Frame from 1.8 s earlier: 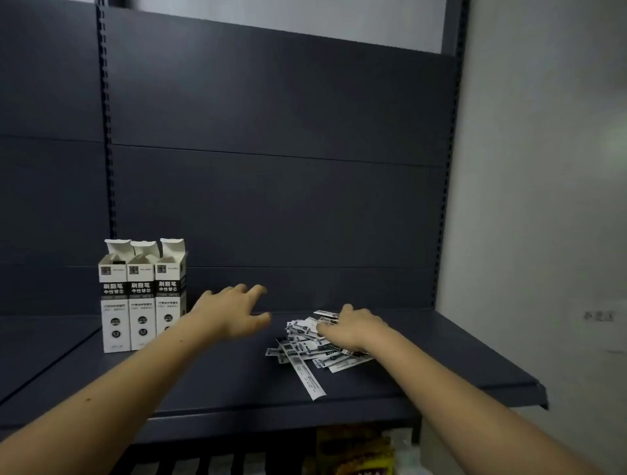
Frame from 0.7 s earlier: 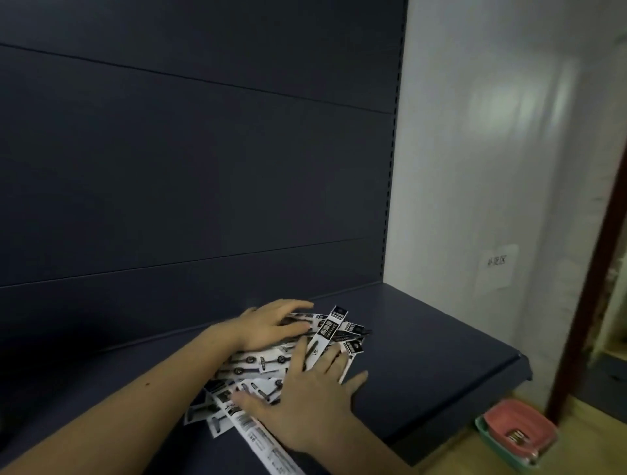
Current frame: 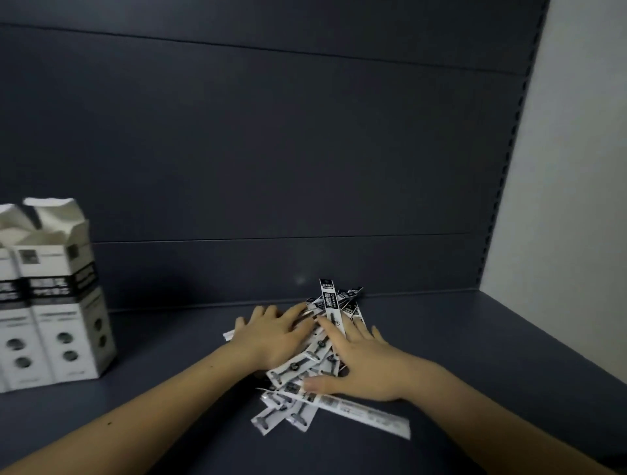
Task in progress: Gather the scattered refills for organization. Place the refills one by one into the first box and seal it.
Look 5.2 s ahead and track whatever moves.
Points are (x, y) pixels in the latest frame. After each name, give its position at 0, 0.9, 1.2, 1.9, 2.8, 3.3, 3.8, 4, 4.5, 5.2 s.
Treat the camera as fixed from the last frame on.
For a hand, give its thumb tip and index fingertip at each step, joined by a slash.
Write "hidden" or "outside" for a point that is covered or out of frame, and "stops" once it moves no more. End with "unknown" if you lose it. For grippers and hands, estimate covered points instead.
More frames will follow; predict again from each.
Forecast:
pile of packaged pen refills: (309, 357) (292, 366) (293, 366) (294, 371) (291, 362) (260, 359) (265, 358) (264, 358) (272, 367) (272, 367)
white and black refill box: outside outside outside outside outside outside outside outside outside (135, 353)
left hand: (315, 328)/(308, 306) (309, 330)/(286, 290) (304, 343)/(297, 313) (280, 345)/(246, 323) (224, 337)/(221, 312) outside outside outside outside (144, 391)/(122, 311)
right hand: (302, 386)/(318, 310) (322, 390)/(336, 339) (338, 336)/(352, 313) (316, 356)/(305, 325) (262, 331)/(271, 300) (161, 341)/(175, 312) (154, 369)/(165, 345) (147, 373)/(162, 346) (294, 342)/(299, 338) (259, 324)/(288, 320)

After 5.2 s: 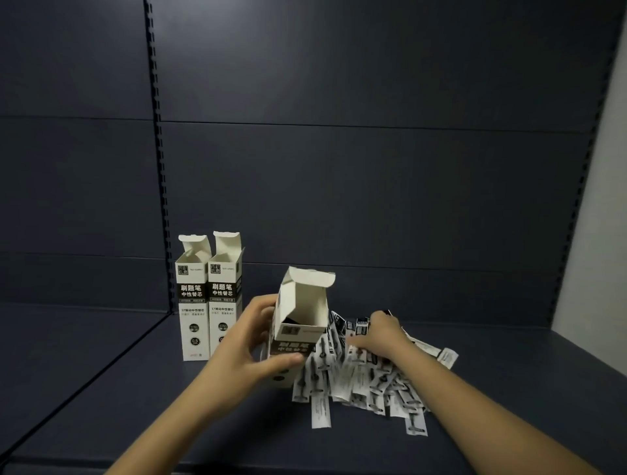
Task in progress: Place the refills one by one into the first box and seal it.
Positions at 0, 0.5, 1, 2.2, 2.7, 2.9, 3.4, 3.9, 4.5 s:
white and black refill box: (296, 335) (279, 311) (282, 315) (265, 308) (268, 309) (266, 310) (262, 311) (266, 312) (268, 315)
packaged pen refill: (377, 338) (376, 290) (330, 275) (272, 273) (279, 271) (279, 276) (264, 280) hidden hidden
left hand: (305, 359)/(295, 306) (290, 337)/(283, 289) (287, 343)/(279, 297) (270, 331)/(257, 290) (273, 332)/(257, 291) (272, 332)/(256, 291) (270, 330)/(255, 290) (273, 334)/(259, 291) (276, 338)/(264, 295)
right hand: (347, 336)/(372, 334) (362, 307)/(364, 297) (309, 287)/(304, 283) (272, 279)/(277, 271) (284, 260)/(284, 247) (284, 266)/(286, 260) (265, 281)/(256, 278) (331, 296)/(315, 293) (359, 355)/(376, 347)

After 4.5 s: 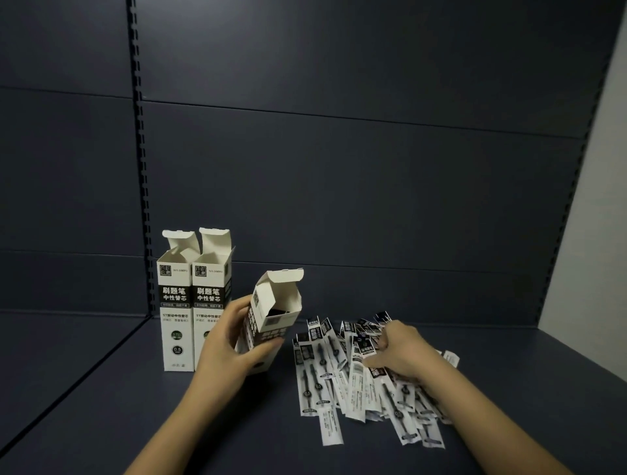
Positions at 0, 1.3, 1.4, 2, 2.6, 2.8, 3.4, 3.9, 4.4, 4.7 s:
packaged pen refill: (386, 388) (300, 277) (289, 285) (285, 289) hidden hidden hidden hidden hidden hidden
packaged pen refill: hidden (345, 378) (345, 378) (345, 378) (345, 378) (345, 378) (362, 372) (339, 269) (308, 282) (292, 294)
right hand: (364, 361)/(381, 352) (307, 278)/(306, 275) (304, 281)/(296, 281) (282, 291)/(282, 291) (340, 287)/(326, 289) (354, 325)/(357, 337) (352, 363)/(363, 351) (339, 279)/(338, 272) (311, 287)/(313, 278) (297, 299)/(286, 308)

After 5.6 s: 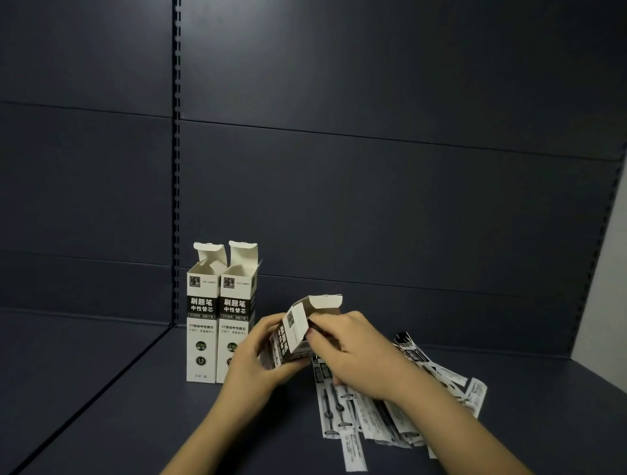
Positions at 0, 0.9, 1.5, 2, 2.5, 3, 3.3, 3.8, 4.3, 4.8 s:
packaged pen refill: hidden (387, 394) (402, 381) (383, 338) (372, 268) (341, 300) (325, 309) hidden hidden hidden
right hand: (307, 327)/(310, 348) (371, 396)/(385, 383) (419, 378)/(408, 378) (380, 339)/(376, 336) (357, 279)/(355, 268) (336, 299)/(330, 311) (316, 314)/(312, 316) (318, 332)/(318, 345) (372, 310)/(350, 306) (368, 362)/(392, 367)

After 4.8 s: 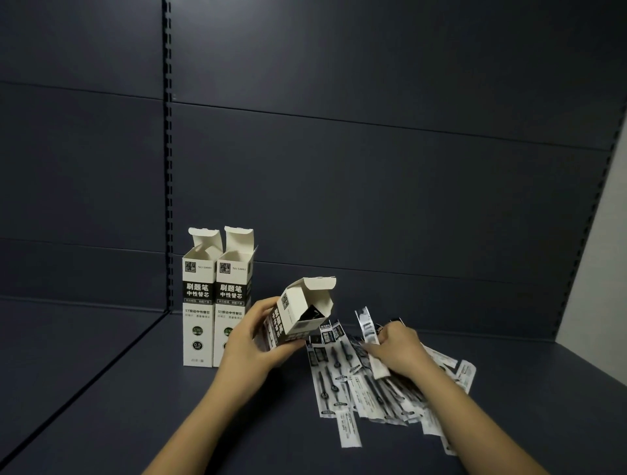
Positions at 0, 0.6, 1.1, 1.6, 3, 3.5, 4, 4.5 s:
packaged pen refill: (372, 343) (372, 310) (364, 259) (331, 285) (315, 312) hidden hidden hidden
packaged pen refill: hidden hidden hidden hidden hidden (344, 351) (346, 351) (367, 312)
right hand: (362, 345)/(386, 349) (366, 326)/(356, 299) (349, 264)/(352, 259) (336, 270)/(333, 302) (316, 326)/(293, 308) (372, 311)/(366, 308) (344, 353)/(355, 348) (360, 342)/(367, 329)

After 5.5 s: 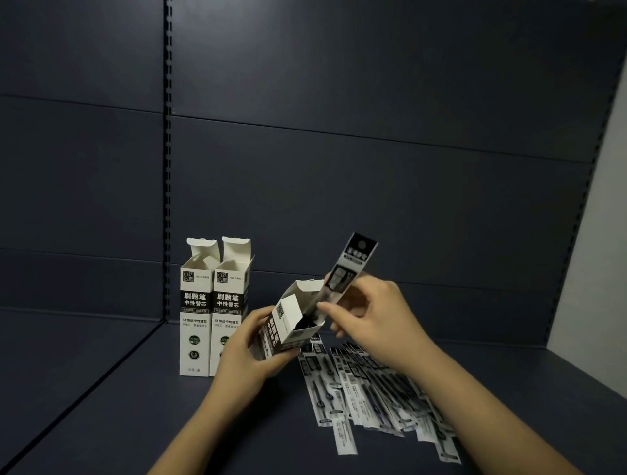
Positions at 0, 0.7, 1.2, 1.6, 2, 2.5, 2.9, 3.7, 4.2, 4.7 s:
packaged pen refill: (340, 279) (325, 283) (309, 298) (302, 306) hidden hidden hidden hidden hidden hidden
packaged pen refill: hidden hidden hidden hidden hidden hidden hidden (430, 384) (387, 342) (353, 323)
right hand: (321, 304)/(323, 300) (315, 288)/(319, 296) (303, 298)/(318, 325) (299, 307)/(297, 323) (306, 330)/(288, 330) (373, 322)/(358, 317) (371, 369)/(383, 364) (404, 365)/(395, 364) (395, 344)/(388, 345) (347, 317)/(348, 305)

